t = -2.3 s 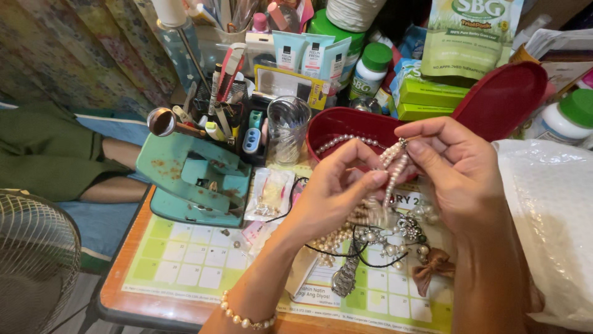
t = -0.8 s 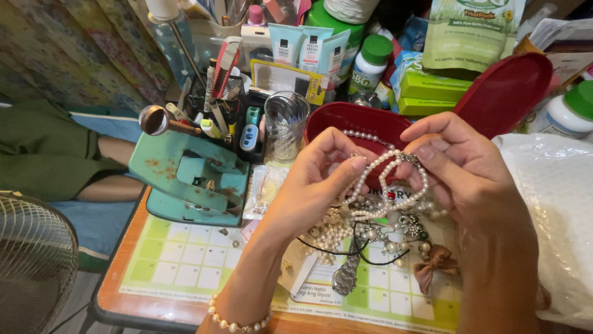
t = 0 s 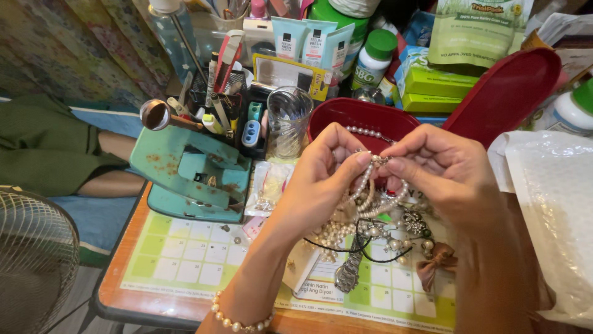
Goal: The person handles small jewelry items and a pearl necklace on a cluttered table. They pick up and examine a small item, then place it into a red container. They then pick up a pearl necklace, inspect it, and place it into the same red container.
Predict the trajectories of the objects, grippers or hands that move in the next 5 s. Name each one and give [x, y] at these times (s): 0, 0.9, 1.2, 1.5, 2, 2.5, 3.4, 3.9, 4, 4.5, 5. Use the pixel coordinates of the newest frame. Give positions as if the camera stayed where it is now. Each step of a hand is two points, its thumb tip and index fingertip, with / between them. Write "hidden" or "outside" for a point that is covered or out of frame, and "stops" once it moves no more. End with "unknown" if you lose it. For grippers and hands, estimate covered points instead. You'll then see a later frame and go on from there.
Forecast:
three-strand pearl necklace: [376, 190] [364, 177] [378, 186] [370, 181] [376, 181] [373, 176] [354, 126] [371, 151] [366, 152] [390, 159] [380, 178]
left hand: [367, 155]/[360, 155] [362, 150]/[357, 146] [373, 154]/[365, 150] [365, 144]/[357, 146] [369, 149]/[360, 149] [358, 142]/[353, 144] [209, 97]/[205, 105] [275, 104]/[269, 112] [277, 104]/[272, 112] [377, 157]/[372, 155] [383, 163]/[377, 158]
right hand: [394, 165]/[392, 155] [390, 159]/[384, 151] [401, 147]/[390, 136] [387, 157]/[382, 144] [393, 148]/[387, 143] [399, 143]/[397, 139] [505, 109]/[534, 94] [507, 113]/[527, 94] [497, 110]/[511, 94] [434, 132]/[434, 117] [415, 146]/[415, 127]

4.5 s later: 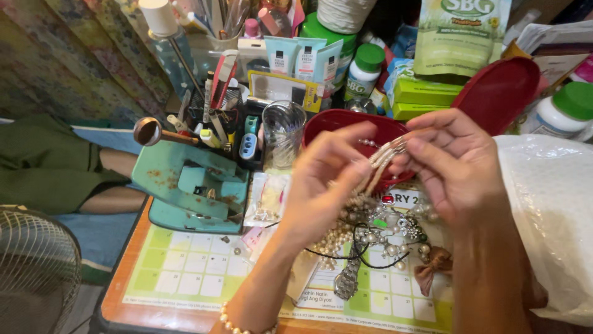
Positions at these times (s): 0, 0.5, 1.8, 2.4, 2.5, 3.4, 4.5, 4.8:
three-strand pearl necklace: [378, 167] [370, 185] [365, 171] [375, 178] [384, 189] [365, 210] [357, 219] [348, 206]
left hand: [364, 165]/[360, 163] [371, 171]/[366, 167] [281, 123]/[276, 127] [331, 144]/[327, 138] [342, 156]/[334, 146] [367, 173]/[348, 156] [358, 185]/[371, 192] [359, 176]/[362, 174]
right hand: [418, 140]/[417, 126] [401, 154]/[400, 136] [500, 113]/[512, 102] [478, 123]/[481, 114] [469, 129]/[480, 122] [384, 170]/[376, 159] [379, 181]/[378, 173] [389, 165]/[394, 137]

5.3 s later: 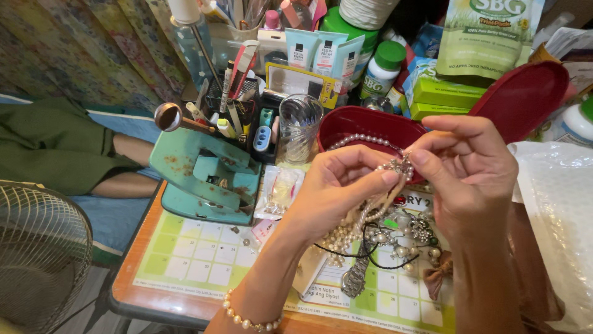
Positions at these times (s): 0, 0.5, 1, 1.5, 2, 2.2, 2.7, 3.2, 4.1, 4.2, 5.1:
three-strand pearl necklace: [380, 199] [379, 209] [380, 203] [392, 183] [394, 176] [385, 191] [373, 192] [364, 187] [375, 193] [373, 192] [370, 199]
left hand: [388, 177]/[393, 169] [390, 176]/[392, 172] [387, 176]/[390, 165] [393, 175]/[393, 169] [385, 164]/[388, 155] [385, 164]/[388, 157] [382, 161]/[377, 162] [375, 158]/[378, 159] [371, 157]/[378, 152] [369, 155]/[377, 150] [371, 160]/[368, 147]
right hand: [420, 153]/[432, 128] [415, 170]/[417, 131] [410, 170]/[403, 152] [415, 154]/[414, 138] [416, 151]/[420, 144] [412, 157]/[414, 150] [395, 164]/[400, 158] [394, 159]/[397, 145] [409, 153]/[408, 148] [411, 155]/[408, 150] [400, 181]/[397, 173]

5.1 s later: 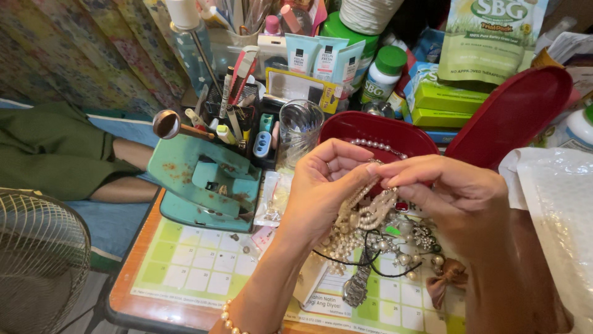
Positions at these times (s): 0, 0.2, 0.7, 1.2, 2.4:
left hand: [372, 166]/[369, 154] [369, 165]/[376, 156] [375, 173]/[375, 152] [365, 164]/[360, 147] [375, 166]/[378, 139]
right hand: [402, 189]/[398, 181] [409, 179]/[403, 172] [416, 172]/[411, 165] [397, 199]/[392, 191] [398, 170]/[394, 163]

